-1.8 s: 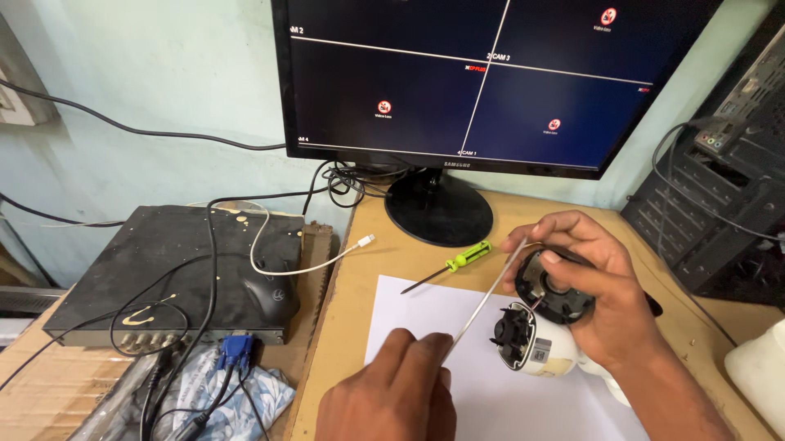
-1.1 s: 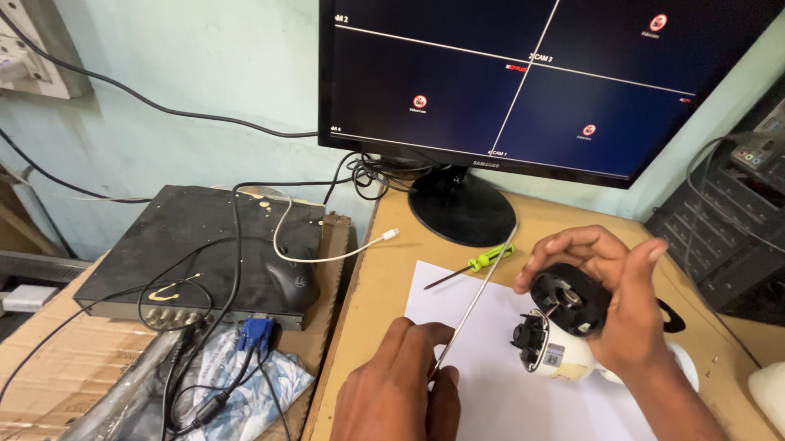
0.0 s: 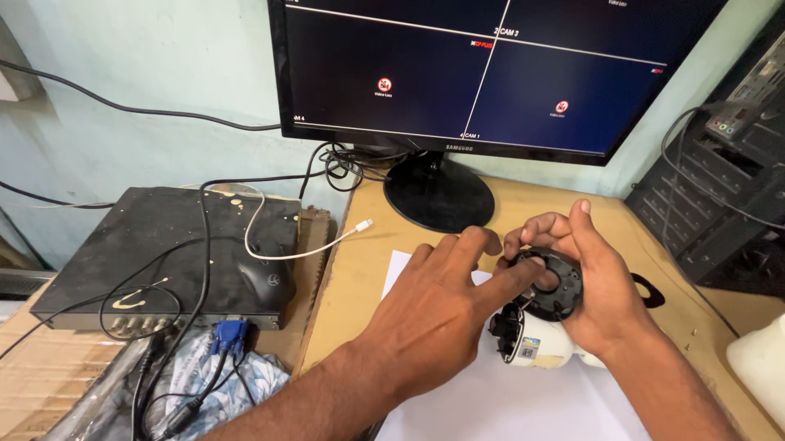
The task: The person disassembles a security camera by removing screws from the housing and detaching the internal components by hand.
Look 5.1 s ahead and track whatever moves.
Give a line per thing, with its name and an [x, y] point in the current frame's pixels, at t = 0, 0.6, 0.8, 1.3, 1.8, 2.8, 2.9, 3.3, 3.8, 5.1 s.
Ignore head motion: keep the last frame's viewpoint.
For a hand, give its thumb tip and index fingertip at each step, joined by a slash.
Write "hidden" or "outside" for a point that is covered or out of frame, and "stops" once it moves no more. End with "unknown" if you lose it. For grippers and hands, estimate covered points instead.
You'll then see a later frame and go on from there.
black camera front cover: [548, 284] [549, 285] [549, 287] [545, 284] [529, 289] [542, 332] [543, 333] [549, 346] [549, 344] [496, 287]
white security camera body: [537, 341] [540, 341] [540, 344] [539, 339] [540, 345] [562, 364] [564, 366] [580, 368] [581, 365] [539, 355]
left hand: [473, 301]/[538, 271] [479, 302]/[542, 280] [495, 304]/[538, 283] [497, 300]/[503, 251] [486, 293]/[518, 246] [500, 357]/[496, 344] [501, 361]/[494, 348] [507, 364]/[501, 353] [511, 361]/[500, 352] [479, 277]/[469, 273]
right hand: [587, 198]/[530, 239] [592, 197]/[524, 238] [597, 199]/[521, 237] [609, 200]/[537, 245] [598, 205]/[513, 226] [611, 227]/[488, 261] [619, 229]/[489, 259] [648, 239]/[499, 258] [647, 236]/[503, 258] [509, 259]/[492, 270]

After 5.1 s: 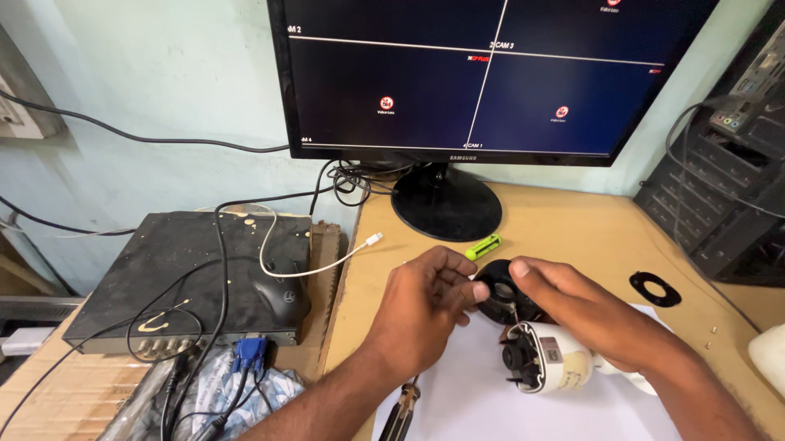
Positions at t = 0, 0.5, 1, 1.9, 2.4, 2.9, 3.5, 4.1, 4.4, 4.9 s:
long steel screwdriver with brown handle: [412, 385] [412, 385] [412, 385] [412, 385] [370, 406] [435, 394] [448, 391] [469, 384] [477, 375] [483, 367]
black camera front cover: [505, 292] [507, 290] [505, 290] [506, 292] [507, 289] [507, 287] [509, 287] [513, 281] [513, 277] [523, 264]
white security camera body: [551, 358] [545, 358] [543, 358] [542, 361] [542, 356] [543, 354] [543, 355] [541, 347] [536, 343] [534, 336]
small white LED circuit board: hidden [489, 286] [486, 289] [487, 294] [489, 289] [487, 286] [489, 285] [492, 276] [494, 270] [503, 255]
left hand: [486, 283]/[476, 279] [477, 292]/[475, 271] [471, 281]/[465, 277] [454, 304]/[432, 293] [364, 411]/[359, 382] [392, 440]/[390, 429] [428, 424]/[427, 413] [463, 418]/[463, 399] [480, 424]/[481, 402] [498, 424]/[500, 396]
right hand: [516, 263]/[501, 274] [526, 246]/[485, 268] [525, 246]/[481, 264] [526, 247]/[478, 269] [526, 241]/[478, 270] [527, 238]/[482, 267] [514, 241]/[483, 270] [523, 242]/[495, 259] [529, 234]/[496, 250] [550, 224]/[508, 231]

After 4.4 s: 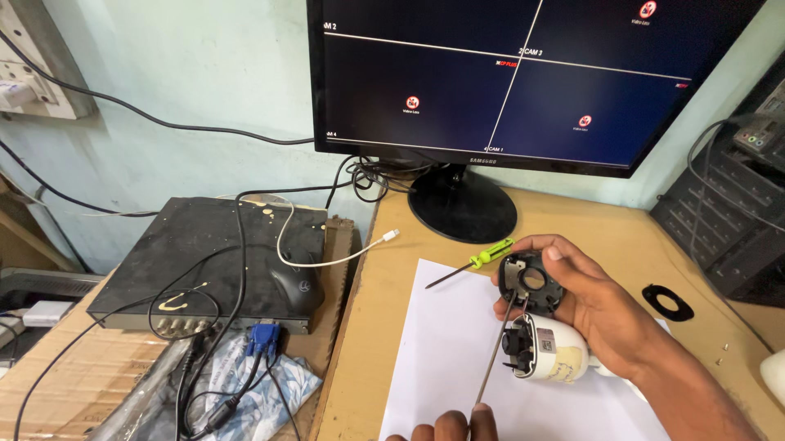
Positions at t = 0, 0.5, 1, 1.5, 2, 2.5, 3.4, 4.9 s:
long steel screwdriver with brown handle: [487, 377] [493, 370] [530, 351] [504, 307] [538, 233] [554, 204] [530, 208] [599, 206]
black camera front cover: [531, 282] [542, 269] [581, 252] [650, 238] [684, 228] [679, 230] [639, 267] [683, 282]
white security camera body: [551, 348] [550, 341] [567, 334] [587, 321] [585, 303] [574, 293] [553, 293] [574, 288]
small white LED circuit board: [512, 273] [522, 258] [557, 240] [633, 219] [670, 197] [671, 207] [638, 243] [693, 256]
left hand: [487, 426]/[489, 404] [505, 427]/[508, 400] [518, 434]/[522, 401] [572, 393]/[499, 323] [634, 336]/[526, 221] [603, 339]/[515, 209] [595, 322]/[513, 220] [559, 307]/[553, 243]
right hand: [550, 240]/[515, 253] [572, 230]/[528, 235] [633, 213]/[563, 213] [741, 219]/[656, 186] outside/[705, 175] [765, 220]/[688, 178] [702, 223]/[633, 204] [771, 229]/[683, 192]

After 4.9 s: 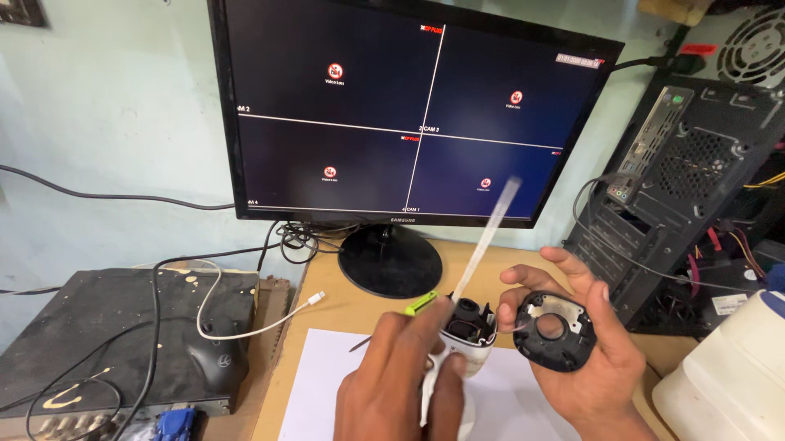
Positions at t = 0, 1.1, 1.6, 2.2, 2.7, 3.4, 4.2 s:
long steel screwdriver with brown handle: [466, 277] [462, 354] [470, 360] [496, 395] [500, 392] [510, 389] [476, 378]
left hand: [451, 365]/[440, 308] [391, 410]/[421, 366] [392, 400]/[424, 365] [436, 424]/[415, 414] [456, 415]/[433, 396] [457, 415]/[435, 412] [432, 409]/[410, 422]
right hand: [606, 283]/[546, 254] [601, 288]/[546, 254] [598, 282]/[540, 256] [629, 277]/[540, 256] [614, 276]/[539, 257] stops

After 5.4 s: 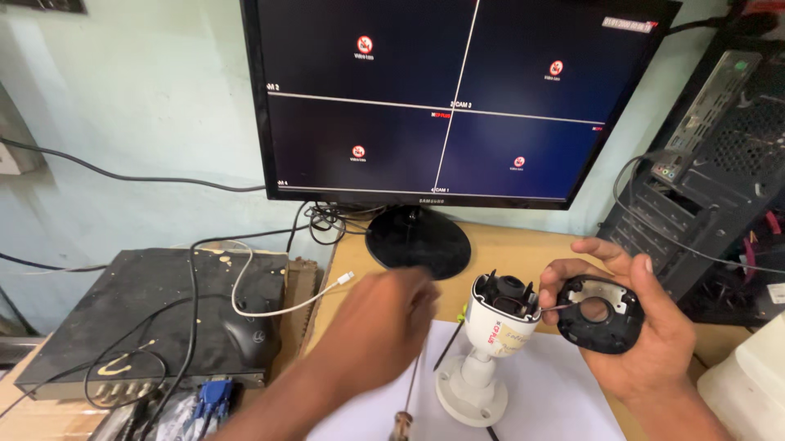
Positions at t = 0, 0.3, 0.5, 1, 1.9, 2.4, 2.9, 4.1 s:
green-handled screwdriver: [462, 318] [456, 330] [452, 328] [478, 180] [554, 291] [522, 279] [505, 278] [487, 274]
left hand: [421, 309]/[420, 307] [475, 303]/[467, 302] [475, 311]/[459, 312] [467, 160]/[406, 80] [562, 301]/[507, 249] [519, 276]/[475, 250] [496, 261]/[458, 249] [468, 254]/[433, 243]
right hand: [648, 257]/[578, 248] [647, 260]/[577, 249] [646, 260]/[574, 247] [649, 263]/[576, 249] [649, 262]/[580, 246] [653, 265]/[584, 246] [651, 268]/[578, 253] [646, 269]/[582, 268]

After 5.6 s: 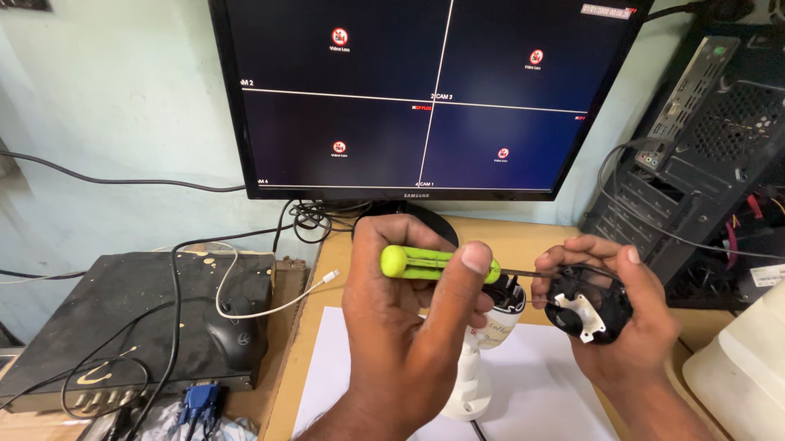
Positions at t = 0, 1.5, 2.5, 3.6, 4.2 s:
green-handled screwdriver: [486, 269] [411, 321] [379, 303] stops
black camera front cover: [587, 304] [571, 299] [638, 310] hidden hidden
white security camera body: [494, 323] [494, 323] [494, 321] [510, 308] [554, 342]
small white LED circuit board: [581, 312] [579, 314] [585, 319] [642, 323] hidden
left hand: [477, 256]/[438, 246] [388, 319]/[392, 308] [531, 355]/[475, 258] [553, 368]/[497, 259] [563, 358]/[536, 298]
right hand: [631, 250]/[574, 244] [588, 247]/[545, 252] [626, 272]/[618, 276] [617, 241]/[596, 237] [589, 296]/[530, 275]

